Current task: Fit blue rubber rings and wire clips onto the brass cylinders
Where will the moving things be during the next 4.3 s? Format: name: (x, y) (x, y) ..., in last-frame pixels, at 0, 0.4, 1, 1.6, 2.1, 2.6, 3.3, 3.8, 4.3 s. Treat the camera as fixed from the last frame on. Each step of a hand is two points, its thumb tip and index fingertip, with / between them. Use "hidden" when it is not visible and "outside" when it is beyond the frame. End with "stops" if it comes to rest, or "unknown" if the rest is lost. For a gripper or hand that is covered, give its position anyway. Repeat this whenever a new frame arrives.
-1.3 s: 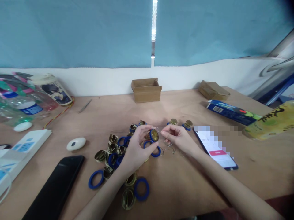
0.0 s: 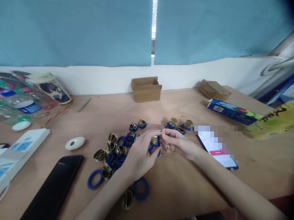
brass cylinder with blue ring: (157, 141) (156, 140) (155, 140) (157, 138) (158, 140) (158, 139) (155, 137) stops
left hand: (157, 146)/(161, 135) (156, 144)/(161, 133) (155, 144)/(162, 134) (158, 141)/(157, 133) (159, 142)/(158, 135) (159, 143)/(159, 134) (160, 143)/(156, 133) (157, 136)/(154, 130) (156, 137)/(155, 133)
right hand: (162, 136)/(165, 142) (159, 140)/(165, 143) (158, 138)/(164, 142) (159, 132)/(162, 139) (159, 135)/(164, 142) (159, 135)/(163, 142) (158, 137)/(160, 139) stops

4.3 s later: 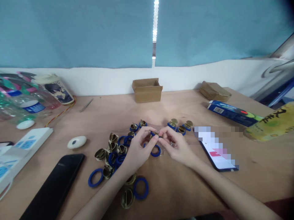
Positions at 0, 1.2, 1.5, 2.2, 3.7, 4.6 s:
brass cylinder with blue ring: (153, 136) (159, 139) (158, 138) (145, 131) (153, 132) (149, 130)
left hand: (157, 137)/(156, 133) (163, 145)/(160, 133) (163, 143)/(157, 139) (142, 124)/(155, 131) (152, 131)/(153, 124) (154, 136)/(147, 124)
right hand: (159, 139)/(160, 139) (161, 131)/(163, 140) (159, 132)/(163, 144) (162, 142)/(161, 144) (165, 138)/(161, 133) (165, 138)/(163, 138)

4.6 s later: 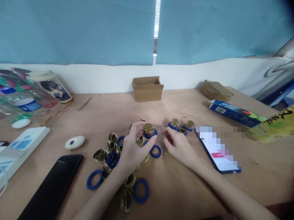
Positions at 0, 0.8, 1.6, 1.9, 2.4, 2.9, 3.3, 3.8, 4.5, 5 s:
brass cylinder with blue ring: (149, 131) (153, 137) (166, 130) (175, 119) (176, 120) (176, 120) (176, 120) (175, 120) (166, 118) (166, 118)
blue rubber ring: (155, 152) (155, 152) (155, 152) (155, 152) (155, 152) (157, 150) (158, 150) (158, 150) (157, 146) (156, 145)
left hand: (155, 137)/(148, 124) (156, 141)/(154, 130) (155, 143)/(158, 142) (155, 144)/(157, 145) (158, 150)/(158, 150) (159, 154)/(158, 152) (159, 154)/(159, 152) (159, 154)/(160, 151) (158, 149)/(159, 144) (156, 149)/(157, 145)
right hand: (166, 139)/(164, 138) (161, 141)/(161, 135) (170, 127)/(170, 130) (182, 119)/(180, 119) (180, 116)/(179, 118) (180, 116)/(179, 116) (179, 115)/(180, 117) (180, 116)/(178, 117) (173, 123)/(171, 126) (171, 154)/(169, 143)

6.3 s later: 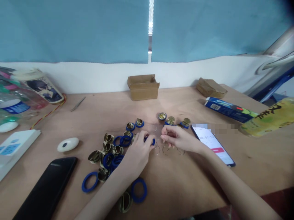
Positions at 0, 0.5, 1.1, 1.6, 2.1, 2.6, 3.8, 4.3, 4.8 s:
blue rubber ring: (151, 141) (151, 137) (151, 136) (152, 136) (151, 136) (153, 137) (149, 151) (150, 140) (151, 138)
blue rubber ring: hidden hidden (147, 140) (145, 141) (148, 140) (149, 145) (146, 145) (146, 142) (148, 141)
wire clip: (165, 147) (161, 141) (161, 140) (161, 139) (160, 139) (161, 139) (159, 139) (159, 138) hidden
left hand: (151, 144)/(155, 140) (150, 140)/(155, 133) (151, 139)/(153, 132) (152, 138)/(153, 132) (152, 137)/(153, 131) (151, 137)/(152, 132) (153, 140)/(150, 131) (150, 134)/(148, 127) (151, 135)/(152, 128)
right hand: (160, 138)/(166, 139) (160, 134)/(162, 139) (160, 132)/(163, 137) (159, 134)/(164, 139) (159, 133)/(164, 138) (160, 131)/(164, 138) (159, 134)/(161, 136) (161, 129)/(162, 134) (156, 140)/(157, 137)

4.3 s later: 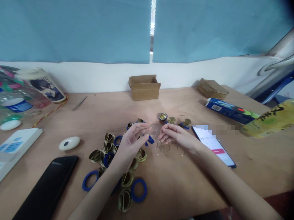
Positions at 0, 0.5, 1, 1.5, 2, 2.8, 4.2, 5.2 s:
blue rubber ring: (151, 140) (151, 138) (151, 140) (157, 128) (153, 137) (153, 143) (154, 137) (155, 135)
blue rubber ring: (147, 142) (148, 141) (150, 143) (156, 131) (153, 139) (152, 144) (154, 138) (155, 136)
brass cylinder: (142, 155) (142, 155) (142, 155) (142, 155) (140, 155) (152, 143) (154, 138) (156, 134)
left hand: (150, 134)/(149, 127) (151, 135)/(152, 128) (149, 138)/(155, 130) (144, 132)/(146, 130) (140, 159)/(140, 154) (156, 150)/(153, 137) (155, 139)/(154, 128) (151, 132)/(154, 128)
right hand: (161, 129)/(163, 134) (157, 140)/(157, 137) (150, 147)/(157, 148) (160, 134)/(159, 131) (156, 138)/(157, 141) (156, 142)/(158, 146) (159, 136)/(154, 134) (155, 143)/(152, 129)

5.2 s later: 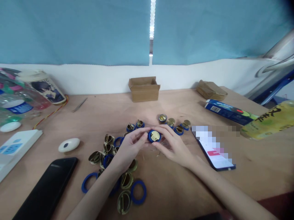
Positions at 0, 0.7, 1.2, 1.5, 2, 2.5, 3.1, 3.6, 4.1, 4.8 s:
blue rubber ring: (154, 136) (154, 138) (165, 128) (158, 130) (153, 122) stops
blue rubber ring: (154, 137) (153, 139) (149, 134) (149, 133) (154, 134) (154, 135) (154, 137) (155, 137) (155, 138) (151, 133)
brass cylinder: (155, 136) (155, 137) (150, 133) (150, 132) (154, 133) (154, 134) (154, 136) (156, 136) (156, 139) (151, 131)
left hand: (150, 133)/(153, 129) (151, 135)/(151, 130) (149, 131)/(147, 127) (147, 130)/(145, 126) (150, 133)/(151, 128) (155, 138)/(151, 131) (154, 140)/(155, 132) (156, 141)/(157, 130) (153, 137)/(156, 135) (153, 138)/(152, 126)
right hand: (155, 144)/(151, 130) (153, 146)/(151, 132) (162, 134)/(164, 122) (161, 134)/(159, 126) (157, 135)/(157, 141) (158, 133)/(158, 138) (159, 140)/(155, 136) (159, 138)/(155, 135) (159, 135)/(157, 139) (157, 138)/(155, 136)

